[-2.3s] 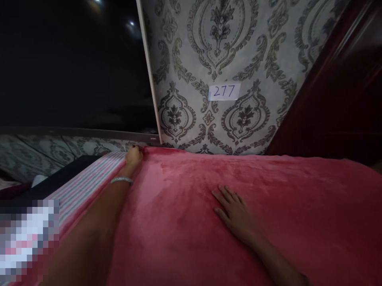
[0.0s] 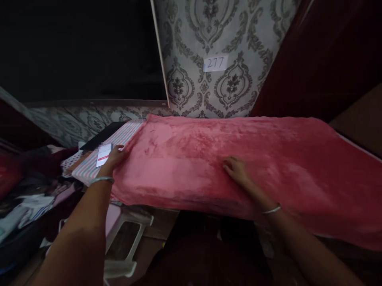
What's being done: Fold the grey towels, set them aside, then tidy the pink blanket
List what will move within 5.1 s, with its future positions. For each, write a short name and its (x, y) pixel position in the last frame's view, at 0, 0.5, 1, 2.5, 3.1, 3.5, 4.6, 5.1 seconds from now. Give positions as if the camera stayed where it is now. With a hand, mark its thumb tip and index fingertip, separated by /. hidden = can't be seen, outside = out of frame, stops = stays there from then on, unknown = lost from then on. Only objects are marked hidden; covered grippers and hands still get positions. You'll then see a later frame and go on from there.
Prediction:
left hand: (127, 151)/(123, 148) (133, 151)/(131, 152) (128, 148)/(128, 148) (110, 150)/(111, 150) (102, 147)/(104, 148) unknown
right hand: (225, 164)/(219, 162) (216, 160)/(213, 159) (220, 155)/(217, 159) (223, 158)/(218, 161) (226, 163)/(227, 160) (229, 159)/(227, 164) (242, 157)/(240, 160) (250, 166)/(245, 168)

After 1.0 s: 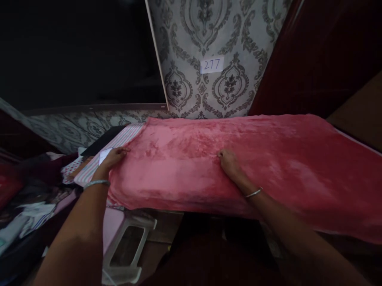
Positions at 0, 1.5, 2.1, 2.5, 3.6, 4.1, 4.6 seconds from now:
pink fleece blanket: (230, 160) (235, 163) (229, 163) (232, 161) (236, 164) (237, 166) (239, 169)
left hand: (129, 152)/(129, 152) (111, 155)/(112, 155) (103, 152)/(105, 153) unknown
right hand: (221, 155)/(218, 158) (224, 158)/(219, 160) (228, 163)/(228, 159) (231, 159)/(228, 163) (243, 156)/(241, 159) (251, 165)/(246, 167) (250, 162)/(248, 165)

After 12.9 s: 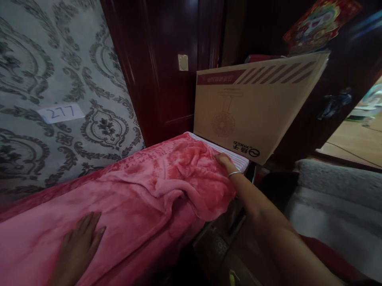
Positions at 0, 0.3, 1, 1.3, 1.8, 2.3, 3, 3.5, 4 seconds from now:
pink fleece blanket: (101, 218) (107, 215) (78, 256) (75, 263) (80, 258) (86, 255) (69, 269) (76, 265) (78, 264)
left hand: (98, 230)/(99, 215) (98, 226)/(99, 213) (81, 233)/(91, 221) (86, 232)/(95, 226) (120, 200)/(121, 199) unknown

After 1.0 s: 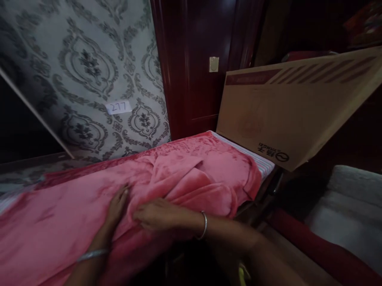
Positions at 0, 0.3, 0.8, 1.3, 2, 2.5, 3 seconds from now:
pink fleece blanket: (131, 199) (126, 206) (127, 206) stops
left hand: (127, 191)/(131, 186) (130, 191)/(134, 190) (152, 174)/(153, 175) unknown
right hand: (145, 217)/(138, 226) (177, 212)/(171, 215) (222, 231)/(221, 236) (236, 235)/(237, 225) (183, 168)/(186, 169) (180, 165)/(183, 168) (184, 175)/(171, 167)

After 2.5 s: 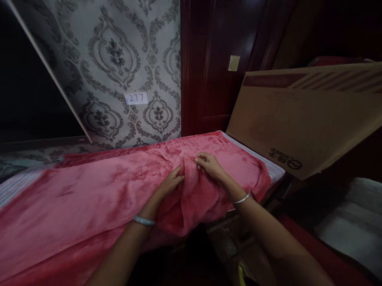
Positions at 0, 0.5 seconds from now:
right hand: (194, 159)/(196, 162) (196, 169)/(184, 160)

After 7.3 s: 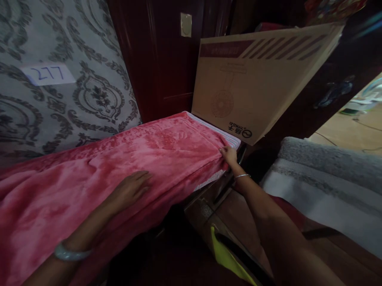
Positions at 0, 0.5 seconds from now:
pink fleece blanket: (81, 203) (83, 194)

